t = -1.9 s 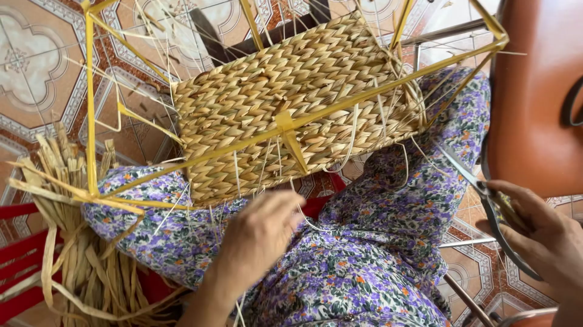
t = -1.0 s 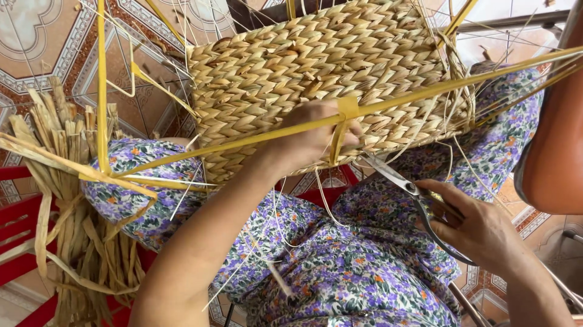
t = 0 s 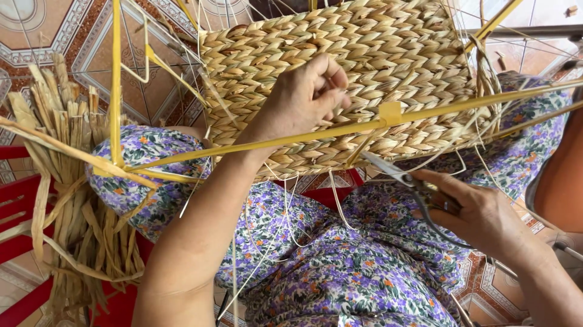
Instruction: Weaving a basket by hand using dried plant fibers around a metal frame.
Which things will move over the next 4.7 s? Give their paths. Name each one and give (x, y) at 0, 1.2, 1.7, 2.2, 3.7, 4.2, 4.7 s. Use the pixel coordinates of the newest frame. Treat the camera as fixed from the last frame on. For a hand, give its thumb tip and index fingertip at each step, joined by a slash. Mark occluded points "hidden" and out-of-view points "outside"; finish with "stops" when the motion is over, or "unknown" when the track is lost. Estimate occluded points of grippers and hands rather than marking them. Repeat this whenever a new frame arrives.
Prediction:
metal scissors with dark handles: (410, 181) (393, 169) (378, 162) (373, 161) (432, 168) (417, 164) (399, 199)
left hand: (347, 97)/(342, 98) (320, 95)/(317, 96) (334, 121)/(328, 120) (332, 88)/(328, 89) (374, 124)/(361, 121) (368, 93)/(359, 98) (296, 145)/(290, 151)
right hand: (421, 214)/(414, 169) (408, 209)/(409, 169) (383, 197)/(384, 146) (388, 199)/(379, 152) (428, 210)/(443, 164) (424, 204)/(432, 163) (411, 241)/(403, 186)

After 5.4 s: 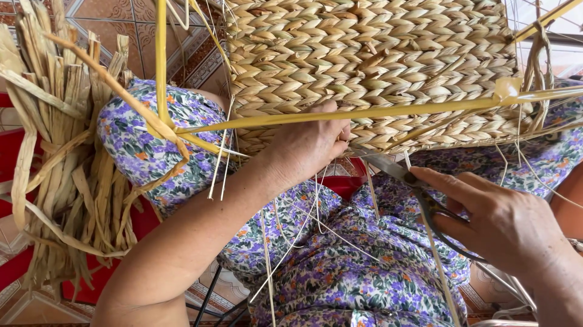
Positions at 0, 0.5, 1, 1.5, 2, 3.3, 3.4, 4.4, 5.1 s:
metal scissors with dark handles: (413, 180) (405, 172) (396, 170) (396, 169) (374, 155) (363, 153) (362, 152) (414, 123) (415, 118)
left hand: (344, 144)/(338, 135) (343, 148)/(338, 138) (348, 146)/(340, 138) (315, 106)/(313, 103) (317, 114)/(314, 115) (320, 121)/(312, 116) (320, 122)/(312, 115) (369, 67)/(362, 68) (358, 69)/(354, 65)
right hand: (428, 220)/(415, 166) (426, 210)/(410, 161) (409, 206)/(397, 156) (400, 211)/(399, 154) (386, 195)/(377, 144) (375, 189)/(368, 145) (375, 189)/(368, 144) (418, 163)/(427, 117) (428, 164)/(440, 125)

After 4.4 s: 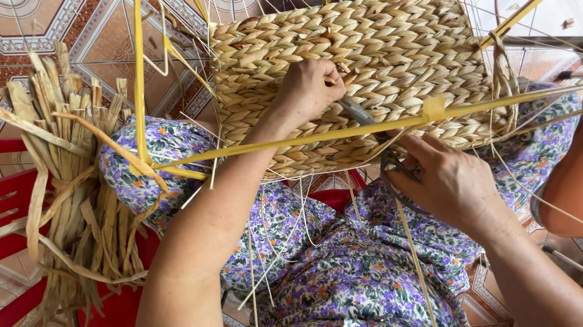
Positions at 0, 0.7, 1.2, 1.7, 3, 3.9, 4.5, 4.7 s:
metal scissors with dark handles: (383, 138) (387, 132) (379, 127) (380, 123) (347, 105) (342, 111) stops
left hand: (342, 87)/(335, 88) (332, 89)/(327, 85) (343, 84)/(334, 83) (344, 78)/(340, 75) (285, 89)/(283, 89) (287, 88)/(281, 91) (290, 92)/(282, 91) (292, 96)/(285, 91)
right hand: (390, 176)/(395, 131) (401, 176)/(411, 138) (389, 160)/(403, 139) (382, 164)/(390, 113) (361, 135)/(351, 92) (367, 132)/(345, 102) (363, 131)/(343, 104) (359, 130)/(340, 103)

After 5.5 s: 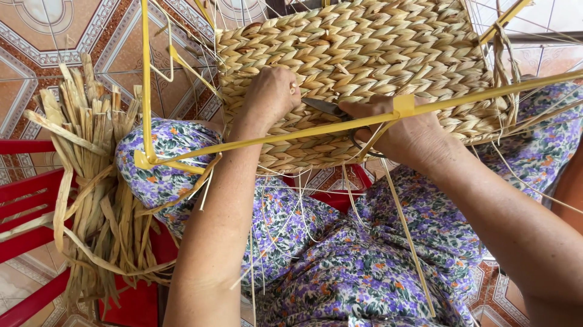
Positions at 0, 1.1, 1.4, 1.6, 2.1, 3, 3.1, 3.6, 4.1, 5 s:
metal scissors with dark handles: (340, 113) (395, 98) (483, 104) (474, 151) (438, 140) (466, 163) (468, 162) (481, 174) (480, 176) (496, 164)
left hand: (300, 99)/(295, 98) (361, 58)/(351, 64) (351, 60)/(345, 60) (398, 85)/(393, 85) (400, 99)/(396, 96) (404, 127)/(398, 121) (409, 123)/(402, 119) (416, 111)/(424, 114) (434, 139)/(424, 129) (440, 112)/(434, 111)
right hand: (356, 129)/(347, 105) (419, 118)/(405, 90) (477, 144)/(493, 95) (477, 190)/(493, 143) (446, 179)/(457, 135) (480, 206)/(481, 157) (478, 200)/(486, 156) (490, 214)/(489, 170) (491, 219)/(490, 169) (506, 204)/(504, 161)

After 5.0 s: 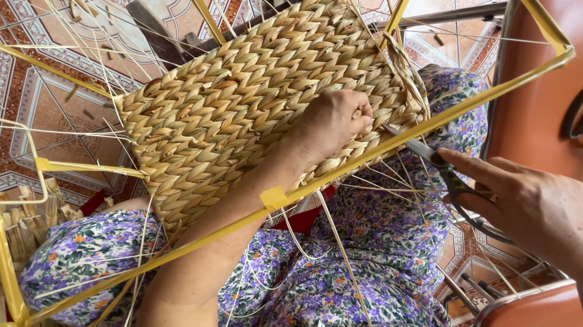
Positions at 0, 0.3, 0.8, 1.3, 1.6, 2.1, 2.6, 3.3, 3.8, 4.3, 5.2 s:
metal scissors with dark handles: (438, 159) (436, 160) (423, 155) (448, 157) (447, 153) (440, 145) (466, 177) (448, 146) (369, 132) (350, 128) (355, 124)
left hand: (371, 120)/(365, 119) (375, 126)/(365, 123) (377, 131)/(368, 123) (399, 83)/(382, 88) (411, 78)/(396, 81) (417, 89)/(400, 94) (318, 88)/(320, 102) unknown
right hand: (456, 199)/(445, 154) (457, 201)/(443, 159) (438, 195)/(428, 151) (454, 201)/(460, 155) (452, 200)/(459, 153) (443, 193)/(452, 148) (467, 224)/(474, 175) (470, 206)/(470, 143) (396, 183)/(393, 129) (375, 153)/(360, 117) (376, 148)/(356, 115)

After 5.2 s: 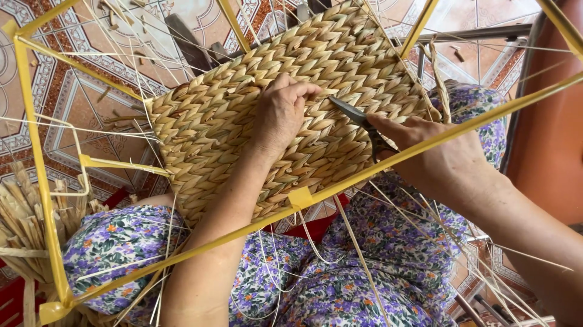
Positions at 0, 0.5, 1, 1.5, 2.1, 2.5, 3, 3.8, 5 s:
metal scissors with dark handles: (369, 123) (373, 119) (368, 124) (369, 119) (345, 111) (370, 89) (349, 68) (333, 65) (310, 46)
left hand: (306, 97)/(318, 95) (298, 85)/(306, 86) (328, 86)/(318, 88) (314, 80)/(306, 81) (315, 76)/(308, 78) (272, 34)/(267, 30) (316, 31)/(307, 37) (261, 22)/(262, 28) (237, 45)/(238, 46)
right hand: (390, 146)/(371, 114) (392, 154)/(379, 112) (387, 154)/(374, 117) (388, 155)/(378, 117) (357, 148)/(350, 103) (377, 129)/(375, 85) (357, 106)/(359, 63) (346, 92)/(342, 54) (326, 77)/(315, 45)

